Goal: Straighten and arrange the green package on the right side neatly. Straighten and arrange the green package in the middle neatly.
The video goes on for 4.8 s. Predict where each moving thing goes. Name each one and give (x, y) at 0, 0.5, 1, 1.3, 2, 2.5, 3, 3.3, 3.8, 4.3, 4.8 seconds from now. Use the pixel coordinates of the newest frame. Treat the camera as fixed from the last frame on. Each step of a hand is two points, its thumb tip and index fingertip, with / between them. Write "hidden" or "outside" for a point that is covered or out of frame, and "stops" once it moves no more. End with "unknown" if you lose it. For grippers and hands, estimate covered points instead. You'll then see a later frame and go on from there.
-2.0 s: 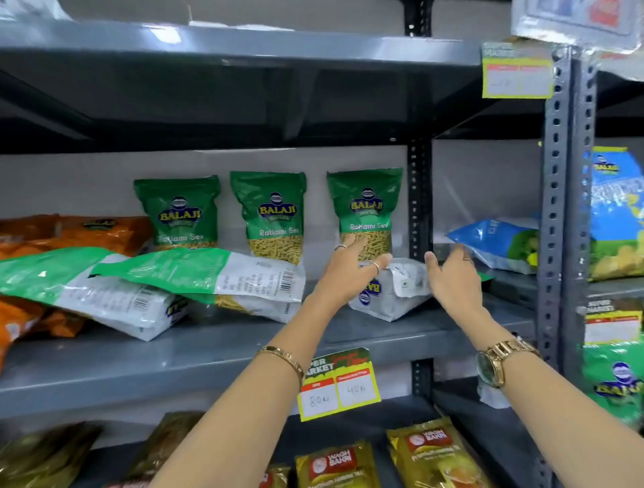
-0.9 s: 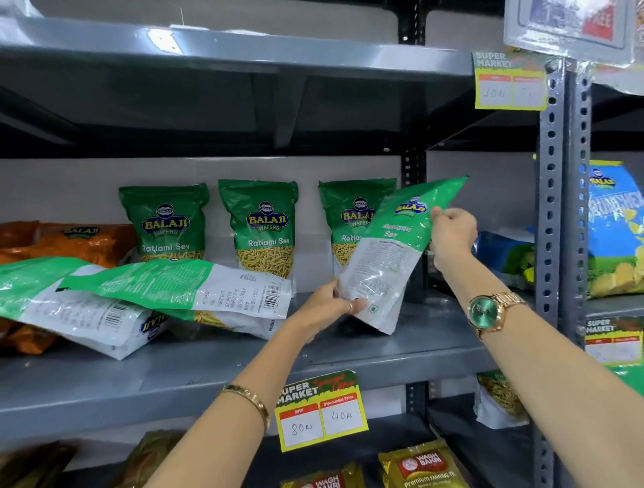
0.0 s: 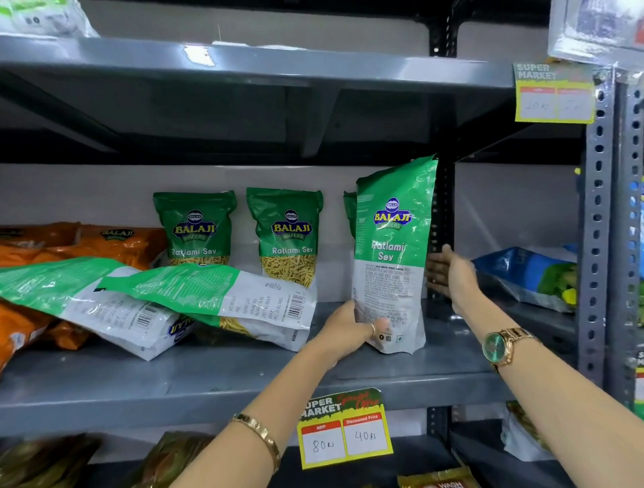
green and white Balaji Ratlami Sev pouch: (392, 258) (385, 255) (388, 259) (399, 256) (407, 251) (414, 251) (428, 250) (426, 257) stops
left hand: (388, 322)/(375, 310) (418, 328)/(366, 300) (403, 323)/(378, 301) (393, 323)/(383, 303) (382, 312)/(373, 311) (392, 321)/(373, 315) (397, 330)/(393, 333) (343, 277)/(324, 254) (210, 251)/(183, 235) (154, 273)/(126, 277) (146, 278)/(139, 274)
right hand: (442, 247)/(424, 259) (393, 269)/(378, 280) (405, 279)/(385, 288) (421, 276)/(404, 283) (426, 277)/(439, 287) (438, 280)/(444, 286) (457, 286)/(469, 288) (424, 282)/(449, 251) (284, 296)/(290, 260) (248, 342)/(272, 275) (250, 340)/(275, 276)

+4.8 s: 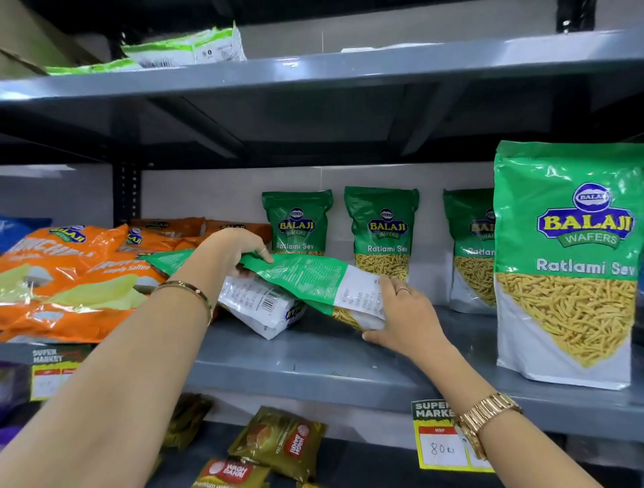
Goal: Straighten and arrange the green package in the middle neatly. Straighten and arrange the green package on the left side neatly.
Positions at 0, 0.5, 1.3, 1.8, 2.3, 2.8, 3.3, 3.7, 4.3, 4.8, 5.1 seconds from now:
green and white Balaji Ratlami Sev pouch: (324, 285) (374, 263) (384, 257) (393, 254) (389, 252) (384, 250) (391, 251) (402, 253) stops
green and white Balaji Ratlami Sev pouch: (240, 295) (240, 295) (240, 295) (240, 295) (240, 295) (240, 295) (240, 295) (240, 295) (240, 295) (240, 295) (223, 281)
left hand: (269, 267)/(263, 263) (342, 190)/(325, 180) (347, 222)/(352, 229) (390, 271)/(378, 278) (390, 278)/(353, 275) (389, 293)/(364, 281) (395, 303)/(377, 290) (405, 312)/(393, 301) (317, 258)/(303, 252) (222, 256)/(195, 243) (209, 267)/(184, 291)
right hand: (358, 333)/(380, 273) (370, 317)/(408, 285) (370, 312)/(404, 295) (384, 315)/(391, 298) (401, 313)/(396, 310) (402, 309)/(396, 305) (412, 315)/(408, 310) (424, 322)/(427, 317) (412, 282)/(438, 236) (291, 280)/(299, 238) (235, 320)/(275, 266)

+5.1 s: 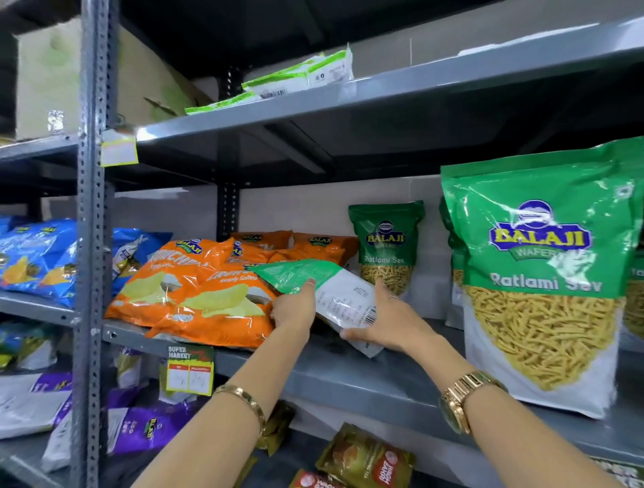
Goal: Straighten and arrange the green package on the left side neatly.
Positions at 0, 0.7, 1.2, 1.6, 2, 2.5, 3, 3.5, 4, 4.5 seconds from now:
green and white Balaji Ratlami Sev pouch: (327, 295) (341, 280) (360, 272) (365, 272) (364, 269) (369, 260) (362, 263) (353, 264) stops
left hand: (310, 279)/(284, 302) (304, 236)/(307, 240) (362, 196)/(358, 209) (344, 237)/(352, 247) (347, 256)/(367, 273) (368, 282)/(349, 275) (358, 285)/(334, 281) (349, 292)/(321, 286) (371, 283)/(321, 251) (457, 280)/(406, 233)
right hand: (339, 335)/(373, 281) (356, 335)/(386, 289) (348, 342)/(375, 309) (344, 314)/(391, 268) (368, 316)/(376, 273) (406, 310)/(403, 310) (395, 315)/(391, 321) (389, 321)/(384, 321) (425, 303)/(427, 273) (571, 288)/(588, 244)

